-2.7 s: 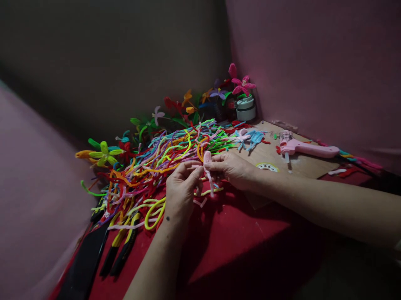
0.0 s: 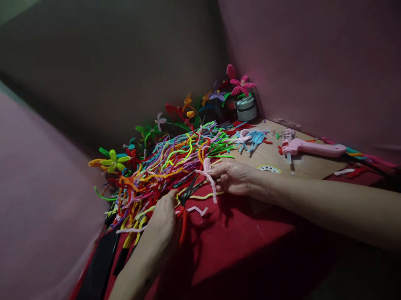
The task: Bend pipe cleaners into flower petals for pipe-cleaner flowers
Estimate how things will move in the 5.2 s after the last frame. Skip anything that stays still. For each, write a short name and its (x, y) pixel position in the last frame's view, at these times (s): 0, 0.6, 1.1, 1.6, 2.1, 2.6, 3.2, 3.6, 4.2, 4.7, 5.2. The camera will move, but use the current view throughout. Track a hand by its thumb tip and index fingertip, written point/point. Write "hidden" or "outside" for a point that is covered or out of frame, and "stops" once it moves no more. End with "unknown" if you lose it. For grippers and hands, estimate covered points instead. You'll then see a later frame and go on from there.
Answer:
pink pipe-cleaner petal: (209, 172) (208, 175) (214, 162) (211, 165) (216, 160) (205, 171) (201, 169) (199, 168) (243, 137) stops
red-handled scissors: (184, 198) (199, 190) (179, 190) hidden hidden hidden hidden hidden hidden (176, 195) (176, 195)
left hand: (175, 213)/(180, 193) (189, 204)/(192, 197) (174, 202)/(174, 203) (218, 175)/(214, 189) (221, 182)/(219, 190) (207, 170)/(205, 168) (203, 168)/(204, 173) (204, 162)/(204, 173) (233, 124)/(231, 130) (180, 187)/(177, 191) (176, 200)/(176, 205)
right hand: (207, 174)/(209, 174) (211, 184)/(207, 178) (211, 164)/(213, 164) (207, 170)/(211, 172) (213, 162)/(216, 164) (205, 177)/(209, 180) (207, 190)/(209, 190) (209, 197)/(210, 197) (218, 232)/(219, 233) (204, 179)/(207, 184) (206, 210)/(207, 218)

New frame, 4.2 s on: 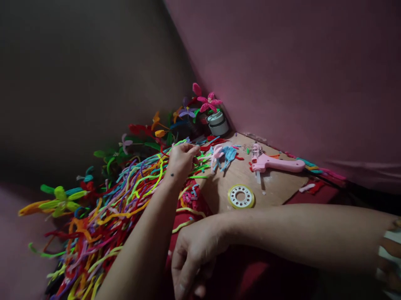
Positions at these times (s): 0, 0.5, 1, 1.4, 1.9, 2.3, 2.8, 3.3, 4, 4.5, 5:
long pink pipe cleaner: (108, 296) (108, 296) (108, 296) (145, 273) (151, 270) outside (164, 235) (183, 224) (187, 227) (178, 223) (194, 210)
left hand: (202, 146)/(202, 152) (145, 231)/(143, 236) (145, 244)/(146, 250) (145, 244)/(148, 244) (146, 243)/(150, 242) (140, 229)/(148, 224) (173, 223)/(173, 240) (183, 228)/(192, 236) (190, 229)/(193, 244) (179, 224)/(183, 236) (189, 232)/(194, 247)
right hand: (186, 299)/outside (171, 220)/(175, 226) (175, 260)/(177, 271) (166, 249)/(169, 244) (190, 249)/(191, 255) (187, 252)/(195, 248) (173, 185)/(170, 189) (186, 174)/(193, 180) (182, 171)/(194, 182) (179, 175)/(176, 180) (194, 167)/(197, 168)

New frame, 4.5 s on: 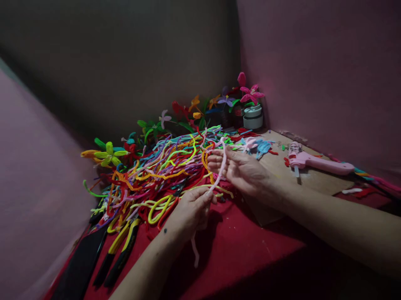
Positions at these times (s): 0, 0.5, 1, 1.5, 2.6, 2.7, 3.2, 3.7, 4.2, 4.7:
long pink pipe cleaner: (211, 191) (228, 183) (225, 156) (193, 177) (200, 172) (198, 173) (190, 170) (185, 170) stops
left hand: (216, 190)/(216, 202) (225, 198)/(226, 212) (193, 181)/(193, 187) (211, 170)/(215, 170) (211, 172)/(214, 174) (207, 172)/(211, 172) (205, 174)/(209, 176) (200, 172)/(202, 175) (207, 177)/(208, 183) (206, 177)/(206, 182)
right hand: (222, 149)/(220, 151) (233, 146)/(238, 147) (253, 129)/(260, 125) (226, 151)/(223, 149) (208, 175)/(215, 192) (211, 173)/(210, 186) (209, 180)/(210, 185) (212, 181)/(212, 186) (213, 186)/(212, 186) (212, 193)/(206, 190)

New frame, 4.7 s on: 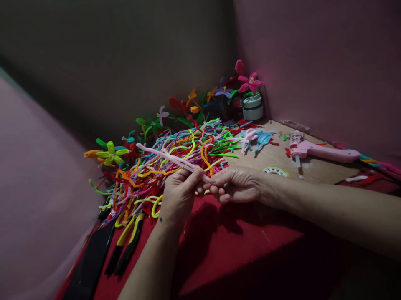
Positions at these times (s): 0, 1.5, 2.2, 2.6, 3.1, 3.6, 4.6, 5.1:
long pink pipe cleaner: (179, 162) (192, 169) (203, 173) (203, 188) (202, 183) (207, 183) (203, 173) (197, 172)
left hand: (203, 171)/(204, 176) (206, 170)/(207, 179) (207, 180)/(208, 183) (207, 186)/(204, 194) (207, 186)/(207, 181) (208, 190)/(206, 196) (203, 178)/(201, 186) (195, 172)/(194, 179)
right hand: (210, 187)/(204, 184) (207, 180)/(214, 187) (212, 185)/(217, 188) (213, 188)/(214, 195) (207, 184)/(207, 190) (214, 194)/(214, 204) (206, 181)/(211, 188) (208, 175)/(208, 178)

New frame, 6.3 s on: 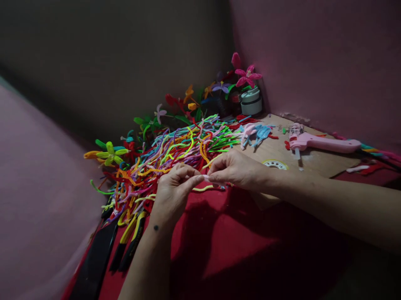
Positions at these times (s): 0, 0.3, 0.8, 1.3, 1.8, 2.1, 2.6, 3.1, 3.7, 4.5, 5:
long pink pipe cleaner: (206, 178) (208, 186) (203, 175) (206, 176) (205, 174) (205, 175) (208, 175) (209, 178) (217, 156) (218, 162) (209, 167)
left hand: (204, 177)/(202, 181) (205, 176)/(204, 181) (201, 172)/(201, 176) (201, 168)/(205, 175) (203, 167)/(206, 173) (201, 165)/(203, 170) (201, 164)/(203, 173) (208, 168)/(208, 173) (218, 177)/(219, 183) (213, 183)/(219, 171) (207, 183)/(216, 177)
right hand: (207, 179)/(214, 186) (208, 177)/(212, 185) (202, 179)/(211, 190) (197, 177)/(211, 190) (199, 174)/(214, 189) (197, 171)/(207, 188) (201, 171)/(208, 184) (206, 182)/(215, 186) (213, 152)/(218, 155) (214, 158)/(218, 156) (211, 171)/(213, 175)

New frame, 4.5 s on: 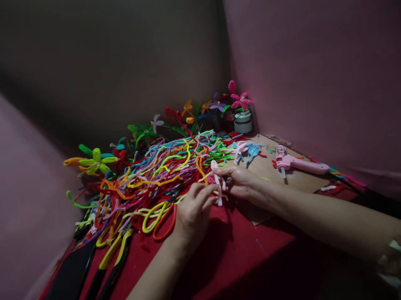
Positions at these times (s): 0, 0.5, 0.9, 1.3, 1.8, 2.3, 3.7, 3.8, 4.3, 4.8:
long pink pipe cleaner: (217, 178) (210, 183) (209, 188) (210, 184) (208, 183) (207, 188) (207, 190) (207, 189) (205, 188) (204, 186)
left hand: (212, 198)/(218, 187) (209, 200)/(218, 193) (207, 202)/(214, 200) (209, 204)/(214, 205) (209, 198)/(212, 201) (204, 201)/(207, 207) (211, 202)/(212, 207) (209, 200)/(209, 204) (213, 200)/(207, 183) (212, 201)/(209, 178)
right hand: (213, 173)/(216, 172) (211, 187)/(213, 190) (213, 194)/(213, 200) (213, 194)/(213, 195) (208, 190)/(212, 192) (210, 197)/(208, 197) (207, 198)/(209, 199) (207, 197)/(208, 200) (205, 193)/(209, 197) (204, 192)/(207, 194)

